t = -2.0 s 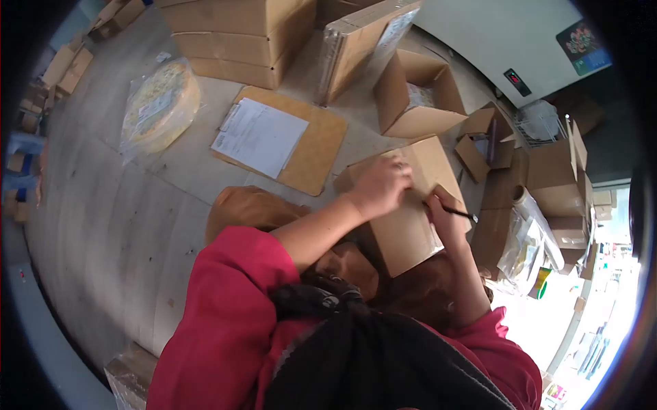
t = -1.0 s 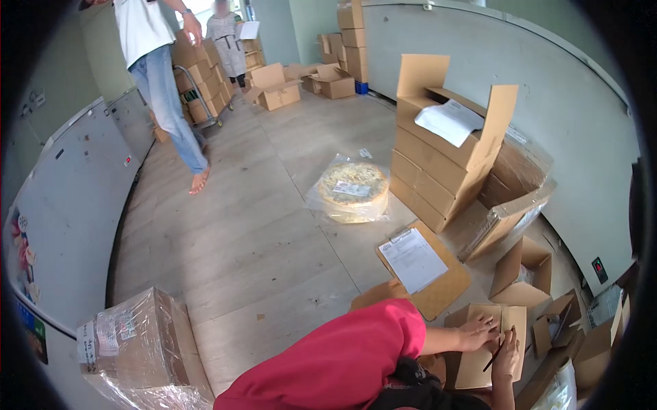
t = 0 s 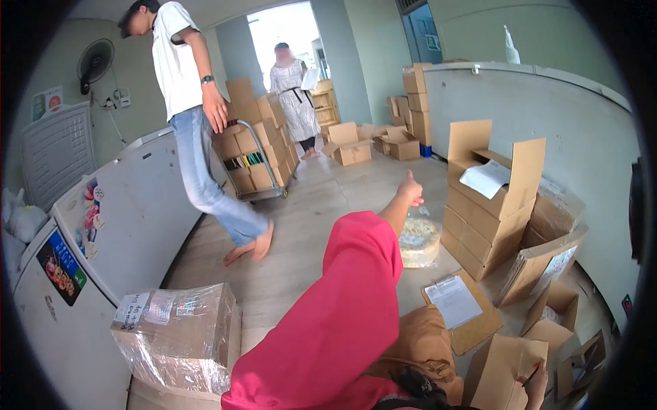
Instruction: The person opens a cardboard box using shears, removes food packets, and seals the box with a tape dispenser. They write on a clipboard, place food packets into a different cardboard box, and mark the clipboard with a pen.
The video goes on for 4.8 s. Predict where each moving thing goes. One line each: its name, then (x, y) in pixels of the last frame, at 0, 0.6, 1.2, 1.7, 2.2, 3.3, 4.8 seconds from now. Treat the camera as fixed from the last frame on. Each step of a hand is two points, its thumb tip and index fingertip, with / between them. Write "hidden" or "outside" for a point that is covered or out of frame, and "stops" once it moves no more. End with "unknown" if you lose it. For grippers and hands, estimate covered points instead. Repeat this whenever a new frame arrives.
brown cardboard box of food: (508, 374) (508, 379) (513, 374) (507, 379) (504, 382) (517, 367) (536, 330)
black pen: hidden (505, 389) (537, 387) (538, 373) (549, 366) (540, 398) (536, 392)
left hand: (417, 189)/(406, 170) (519, 363)/(522, 366) (513, 363)/(517, 365) (514, 358)/(534, 369) (510, 364)/(534, 377) (510, 359)/(521, 351) (523, 351)/(527, 356)
right hand: (517, 384)/(537, 367) (520, 373)/(527, 364) (540, 381)/(543, 385) (546, 354)/(546, 359) (549, 359)/(547, 364) (530, 405)/outside (500, 396)/(515, 387)

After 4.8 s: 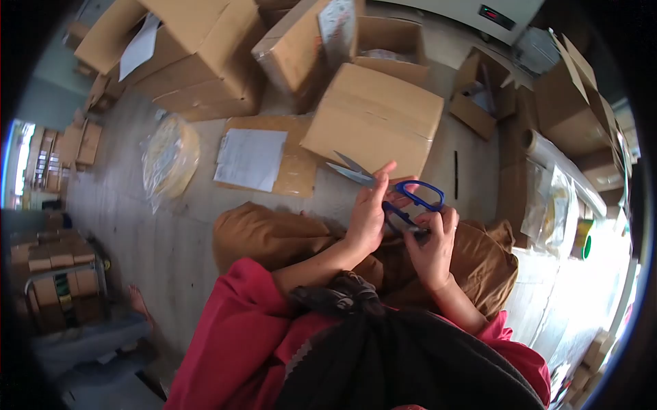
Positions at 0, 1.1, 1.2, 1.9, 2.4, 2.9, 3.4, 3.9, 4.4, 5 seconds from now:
brown cardboard box of food: (374, 123) (375, 129) (375, 131) (376, 128) (376, 125) (378, 126) (414, 137) (413, 138) (424, 142) (428, 134)
blue-handled shears: (390, 190) (454, 200) (452, 198) (444, 152) (450, 153) (471, 144) (419, 222) (396, 195) (465, 195) (496, 121)
left hand: (381, 172)/(396, 162) (310, 125)/(311, 121) (311, 128)/(311, 125) (329, 141)/(319, 138) (330, 142)/(318, 136) (335, 148)/(317, 134) (344, 147)/(345, 135) (325, 113)/(346, 109) (390, 152)/(379, 107) (387, 107)/(403, 76)
right hand: (411, 234)/(420, 215) (448, 223)/(471, 211) (446, 219)/(469, 207) (446, 168)/(466, 163) (453, 164)/(468, 158) (475, 160)/(488, 153) (420, 238)/(450, 227) (400, 200)/(427, 192) (475, 190)/(459, 209) (480, 132)/(495, 137)

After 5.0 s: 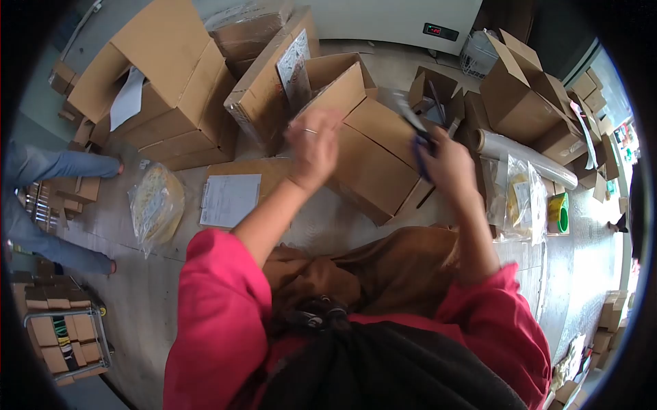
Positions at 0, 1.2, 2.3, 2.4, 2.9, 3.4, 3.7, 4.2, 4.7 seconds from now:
brown cardboard box of food: (375, 156) (372, 167) (360, 147) stops
black pen: (412, 188) (412, 188) (412, 188) (412, 188) (412, 188) (461, 102) (485, 59) (430, 195) (409, 190)
blue-handled shears: (419, 130) (403, 131) hidden hidden hidden (420, 189) (420, 189) hidden hidden
brown clipboard with papers: (244, 193) (244, 193) (244, 193) (248, 194) (250, 202) (154, 200) (168, 216) (317, 221) (327, 207)
left hand: (335, 140)/(342, 112) (385, 222)/(413, 205) (210, 226)/(207, 220) (207, 212)/(200, 213) (202, 210)/(201, 211) (85, 272)/(86, 267) (87, 297)/(78, 281) (264, 175)/(262, 171) (227, 209)/(211, 197)
right hand: (416, 143)/(433, 144) (413, 145)/(430, 128) (439, 173)/(439, 175) (454, 167)/(450, 178) (449, 188)/(456, 188) (450, 120)/(460, 121) (462, 70)/(463, 75) (411, 165)/(410, 166) (379, 176)/(391, 172)

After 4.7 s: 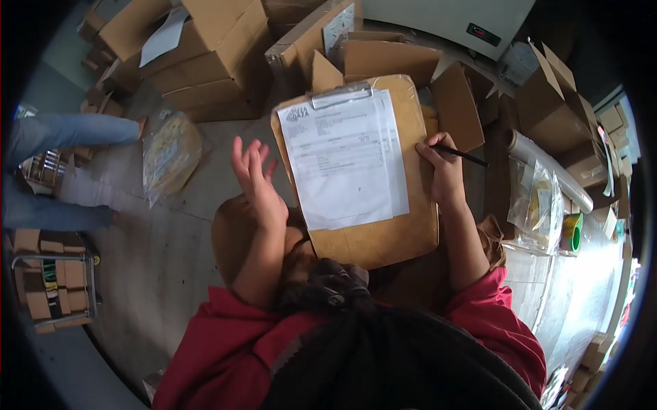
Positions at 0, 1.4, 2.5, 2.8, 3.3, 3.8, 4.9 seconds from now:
brown cardboard box of food: (426, 92) (426, 92) (400, 120) (401, 117) (395, 126) (388, 127) (383, 113)
black pen: (459, 154) (415, 174) (325, 65) (322, 74) (353, 58) (334, 71) (260, 93)
brown clipboard with papers: (357, 172) (287, 151) (201, 124) (210, 129) (194, 118) (204, 118) (200, 142)
left hand: (257, 147)/(241, 136) (238, 156)/(242, 144) (187, 156)/(189, 145) (190, 152)/(193, 143) (180, 161)/(185, 151) (184, 159)/(188, 148) (177, 161)/(182, 149)
right hand: (420, 146)/(432, 144) (420, 156)/(407, 153) (365, 78)/(366, 82) (362, 85)/(371, 86) (384, 76)/(379, 76) (376, 83)/(369, 79) (356, 92)/(363, 89)

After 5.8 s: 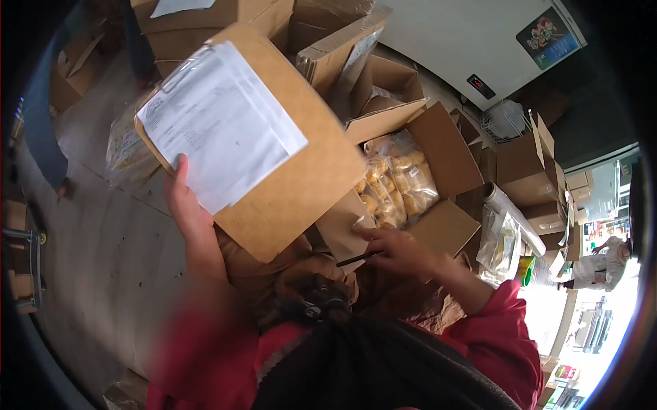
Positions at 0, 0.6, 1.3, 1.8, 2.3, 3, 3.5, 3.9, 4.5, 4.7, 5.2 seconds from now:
black pen: (359, 257) (387, 149) (399, 156) (443, 137) (446, 142) (411, 170) (391, 195) (386, 197) (348, 162) (355, 174) (388, 182)
brown clipboard with papers: (246, 143) (264, 150) (267, 149) (264, 151) (258, 158) (260, 158) (256, 160) (249, 158) (133, 175) (127, 165) (141, 180)
clear packet of oblong nuggets: (413, 176) (413, 176) (413, 176) (409, 159) (417, 166) (404, 184) stops
left hand: (180, 155)/(184, 145) (209, 146)/(208, 137) (208, 144)/(209, 137) (200, 147)/(200, 142) (194, 150)/(192, 149) (197, 150)/(196, 147) (192, 153)/(191, 145) (181, 157)/(184, 147) (170, 165)/(180, 149) stops
right hand: (372, 262)/(369, 256) (396, 152)/(389, 147) (414, 155)/(403, 150) (435, 151)/(431, 139) (433, 157)/(432, 151) (398, 190)/(399, 189) (386, 204)/(392, 204) (383, 208)/(387, 203) (365, 165)/(357, 160) (368, 172)/(366, 168) (398, 176)/(390, 173)

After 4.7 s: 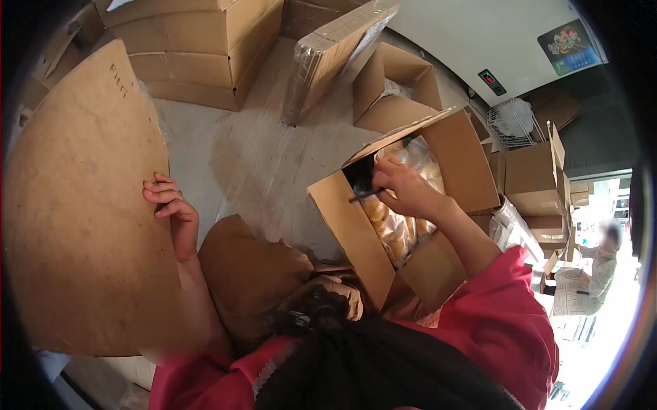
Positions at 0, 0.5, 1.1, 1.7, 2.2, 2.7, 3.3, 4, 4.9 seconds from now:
brown cardboard box of food: (400, 205) (400, 205) (400, 205) (400, 205) (400, 205) (400, 205) (400, 205) (400, 205) (426, 235)
black pen: (365, 195) (407, 213) (386, 168) (406, 190) (383, 180) (383, 186) (378, 187) (376, 184) (420, 202)
brown clipboard with papers: (92, 210) (111, 225) (115, 217) (110, 224) (119, 228) (122, 224) (131, 221) (126, 229) (135, 222)
right hand: (382, 195)/(378, 188) (419, 207)/(409, 202) (400, 163)/(392, 156) (419, 179)/(405, 176) (394, 177)/(387, 171) (403, 179)/(394, 176) (394, 184)/(398, 182) (385, 180)/(386, 173) (429, 210)/(439, 209)

